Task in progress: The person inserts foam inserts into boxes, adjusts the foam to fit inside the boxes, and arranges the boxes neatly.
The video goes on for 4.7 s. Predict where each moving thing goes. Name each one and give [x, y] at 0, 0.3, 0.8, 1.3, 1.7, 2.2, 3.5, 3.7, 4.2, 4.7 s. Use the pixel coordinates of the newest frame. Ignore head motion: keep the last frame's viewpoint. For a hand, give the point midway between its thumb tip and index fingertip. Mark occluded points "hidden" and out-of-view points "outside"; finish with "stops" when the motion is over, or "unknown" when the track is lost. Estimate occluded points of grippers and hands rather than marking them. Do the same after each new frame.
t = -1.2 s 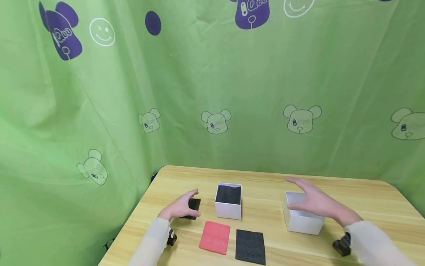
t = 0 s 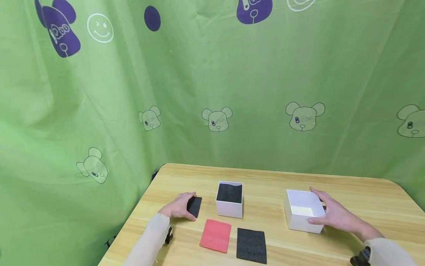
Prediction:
black foam square: [193, 206] [194, 207] [195, 207] [196, 207] [197, 207] [195, 201] [257, 184] [271, 188] [288, 197] [295, 199]
left hand: [207, 204] [207, 205] [209, 206] [208, 205] [209, 206] [207, 201] [268, 184] [281, 187] [297, 197] [304, 199]

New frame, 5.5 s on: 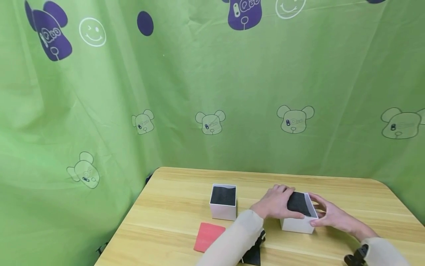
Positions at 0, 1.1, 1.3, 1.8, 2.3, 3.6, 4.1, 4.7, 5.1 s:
left hand: [308, 201] [311, 203] [312, 203] [311, 202] [305, 199] [298, 201] [299, 203] [309, 204] [313, 204]

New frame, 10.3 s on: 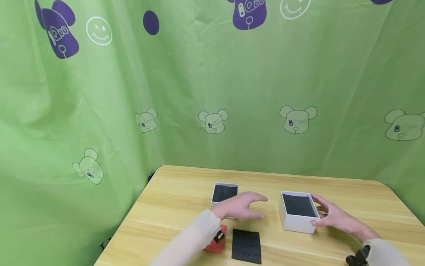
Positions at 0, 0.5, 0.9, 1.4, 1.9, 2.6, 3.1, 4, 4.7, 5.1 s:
red foam square: [216, 243] [216, 243] [216, 243] [216, 243] [216, 239] [218, 238] [221, 231] [264, 218] [288, 204] [296, 202]
left hand: [275, 206] [246, 222] [230, 230] [229, 234] [229, 237] [228, 234] [234, 230] [278, 220] [300, 208] [308, 207]

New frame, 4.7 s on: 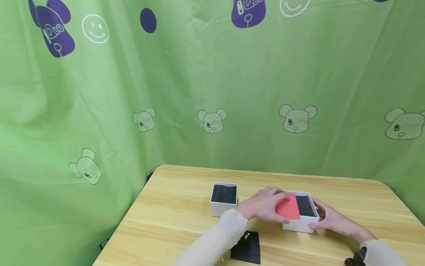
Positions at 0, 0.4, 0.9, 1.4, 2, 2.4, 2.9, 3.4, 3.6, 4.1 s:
red foam square: [288, 206] [295, 204] [299, 203] [303, 204] stops
left hand: [300, 208] [307, 206] [311, 205] [315, 204] stops

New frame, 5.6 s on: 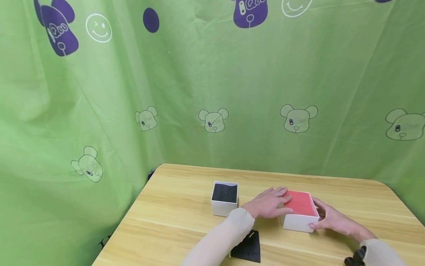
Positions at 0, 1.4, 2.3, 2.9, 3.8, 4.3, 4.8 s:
left hand: [301, 202] [302, 205] [305, 204] [311, 207] [317, 207] [307, 204] [303, 205]

